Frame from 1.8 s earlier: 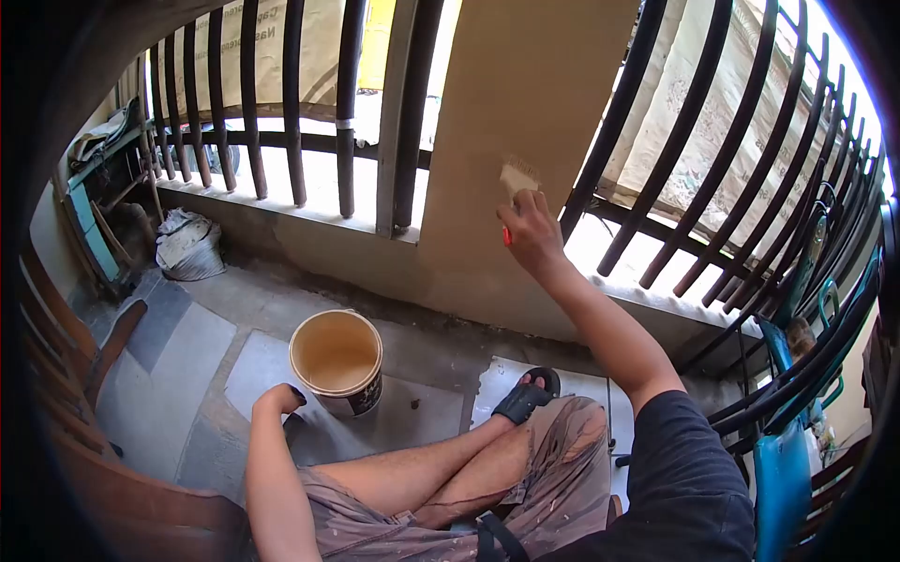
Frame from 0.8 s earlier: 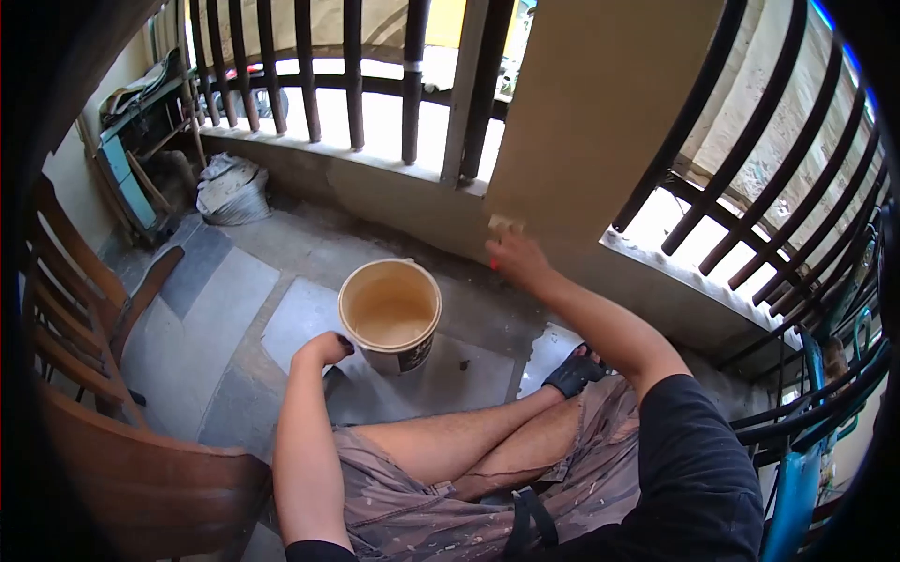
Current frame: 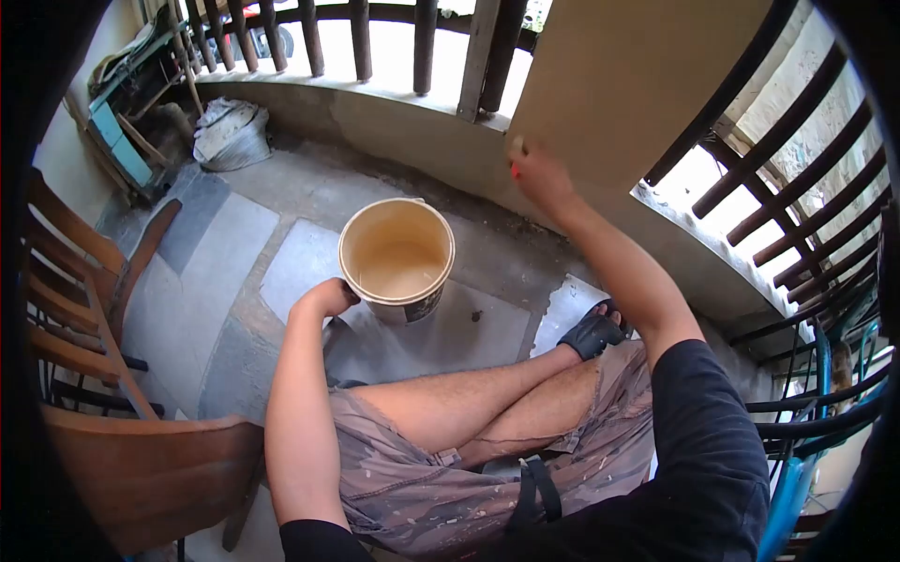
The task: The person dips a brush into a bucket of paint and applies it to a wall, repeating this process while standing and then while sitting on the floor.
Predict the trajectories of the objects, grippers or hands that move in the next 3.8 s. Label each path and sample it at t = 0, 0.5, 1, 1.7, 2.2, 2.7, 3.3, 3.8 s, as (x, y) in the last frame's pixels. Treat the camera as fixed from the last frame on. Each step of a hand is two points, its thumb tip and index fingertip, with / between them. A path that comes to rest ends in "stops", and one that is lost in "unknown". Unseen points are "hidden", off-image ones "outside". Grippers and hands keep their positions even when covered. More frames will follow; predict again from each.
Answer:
paintbrush with red-tipped handle: (517, 155) (506, 199) (541, 143) (556, 161) (557, 178) (542, 232) (564, 208) (609, 40)
right hand: (519, 176)/(517, 172) (499, 221)/(499, 217) (530, 174)/(526, 167) (544, 193)/(541, 184) (553, 208)/(548, 199) (541, 246)/(538, 241) (559, 226)/(555, 220) (588, 81)/(587, 75)

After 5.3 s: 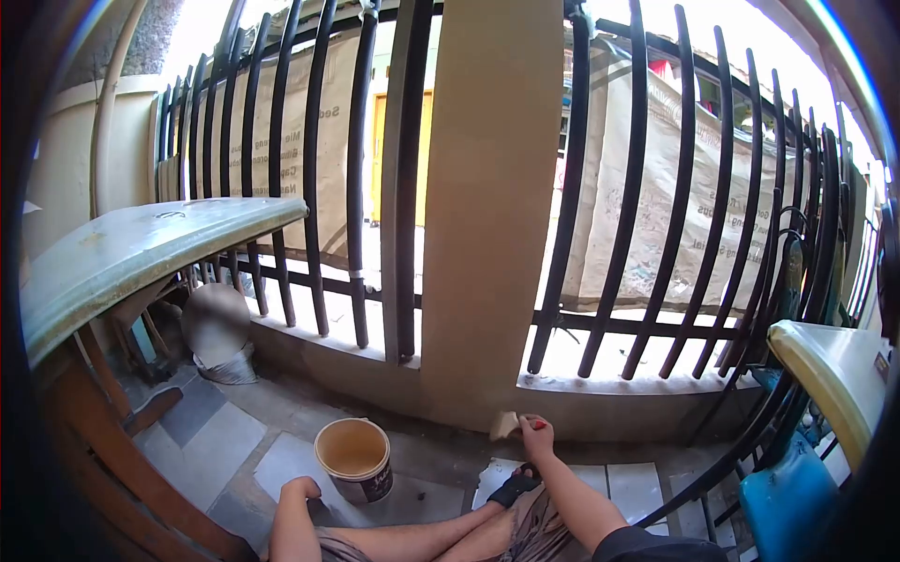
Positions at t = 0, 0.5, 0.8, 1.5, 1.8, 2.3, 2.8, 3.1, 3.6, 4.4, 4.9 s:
paintbrush with red-tipped handle: (513, 424) (507, 427) (503, 427) (507, 428) (482, 435) (468, 432) (503, 388) (493, 426) (505, 384) (515, 417) (478, 406)
left hand: (318, 496)/(315, 493) (321, 497)/(316, 493) (319, 496)/(317, 493) (306, 495)/(311, 490) (312, 492)/(315, 488) (319, 488)/(322, 485) (320, 492)/(321, 491) (319, 490)/(319, 489) (318, 490)/(319, 489) (352, 445)/(353, 435) (398, 507)/(398, 505)
right hand: (521, 420)/(522, 417) (520, 425)/(522, 422) (517, 421)/(519, 422) (522, 414)/(519, 423) (488, 427)/(487, 430) (472, 431)/(474, 429) (504, 398)/(511, 391) (494, 424)/(500, 421) (505, 396)/(510, 390) (526, 416)/(524, 416) (477, 421)/(475, 412)

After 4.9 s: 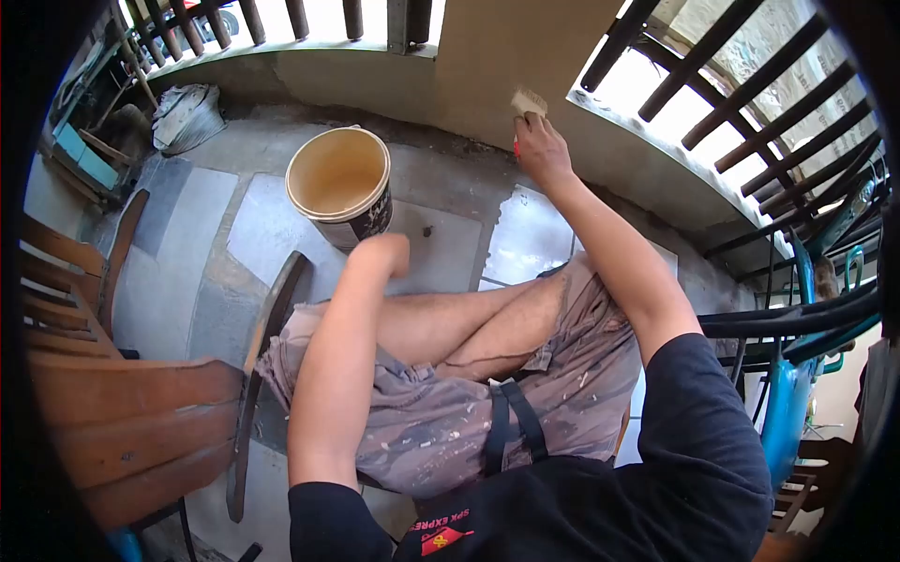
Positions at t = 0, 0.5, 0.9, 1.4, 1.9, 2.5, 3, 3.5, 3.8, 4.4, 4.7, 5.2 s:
paintbrush with red-tipped handle: (526, 114) (484, 111) (508, 81) (498, 137) (546, 90) (553, 78) (524, 121) (519, 124) (512, 102) (499, 115) (552, 83) (545, 103)
left hand: (402, 259)/(402, 254) (402, 240)/(402, 240) stops
right hand: (522, 134)/(520, 121) (476, 136)/(480, 130) (514, 113)/(511, 105) (499, 158)/(502, 151) (543, 120)/(539, 110) (545, 110)/(542, 102) (525, 146)/(521, 140) (520, 147)/(514, 139) (512, 130)/(506, 122) (507, 141)/(502, 135) (541, 118)/(536, 108) (544, 127)/(539, 119)

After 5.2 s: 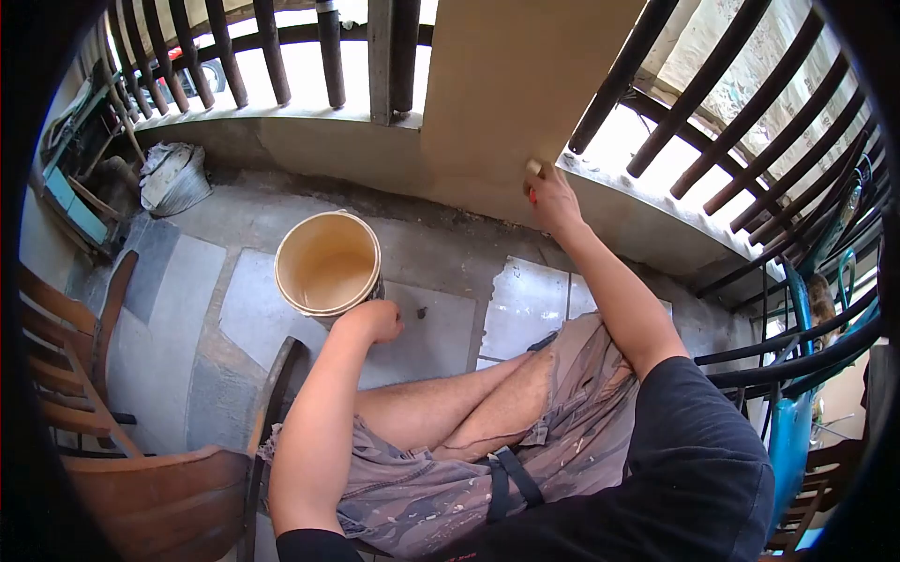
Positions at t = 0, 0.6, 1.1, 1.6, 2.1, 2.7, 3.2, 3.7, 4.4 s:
paintbrush with red-tipped handle: (533, 176) (491, 187) (484, 198) (470, 84) (447, 135) (452, 226) (535, 236) (514, 187) (467, 181)
left hand: (397, 330)/(395, 323) (400, 330)/(396, 322) (403, 334)/(401, 330) (406, 333)/(398, 331) (402, 332)/(397, 329) (404, 332)/(395, 329) (412, 344)/(405, 336) (418, 342)/(408, 332) (415, 333)/(407, 325)
right hand: (534, 202)/(527, 193) (493, 215)/(490, 206) (479, 226)/(477, 219) (456, 126)/(455, 118) (451, 163)/(450, 155) (456, 240)/(454, 237) (536, 243)/(538, 226) (514, 216)/(519, 195) (459, 201)/(462, 202)

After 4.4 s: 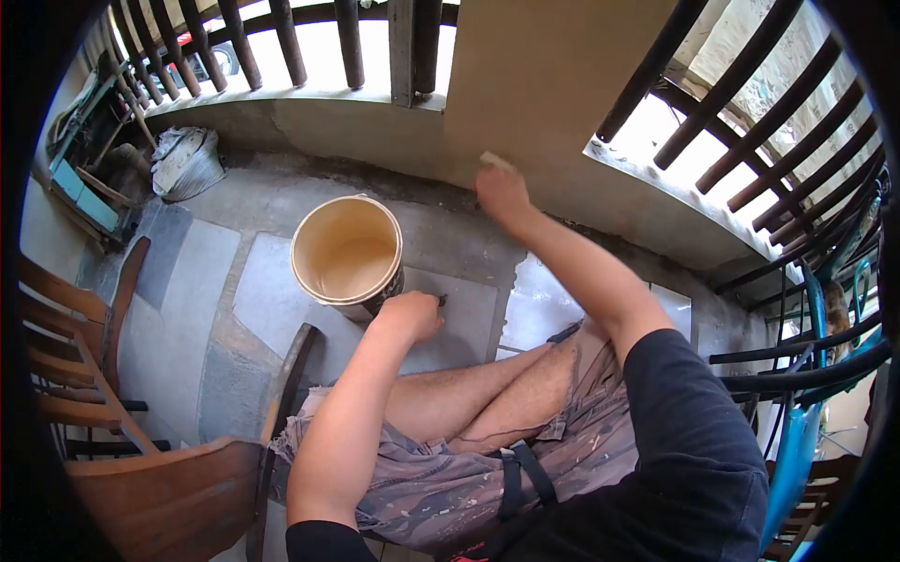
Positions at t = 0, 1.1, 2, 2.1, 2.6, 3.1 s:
paintbrush with red-tipped handle: (492, 166) (577, 137) (560, 264) (557, 263) (553, 275) (546, 284)
left hand: (436, 323)/(428, 314) (433, 326)/(425, 317) (334, 278)/(339, 265) (309, 267)/(312, 255) (283, 257)/(287, 260) (288, 254)/(283, 249)
right hand: (484, 187)/(487, 187) (570, 173)/(571, 157) (555, 262)/(552, 254) (551, 262)/(548, 254) (544, 273)/(542, 263) (537, 277)/(536, 267)

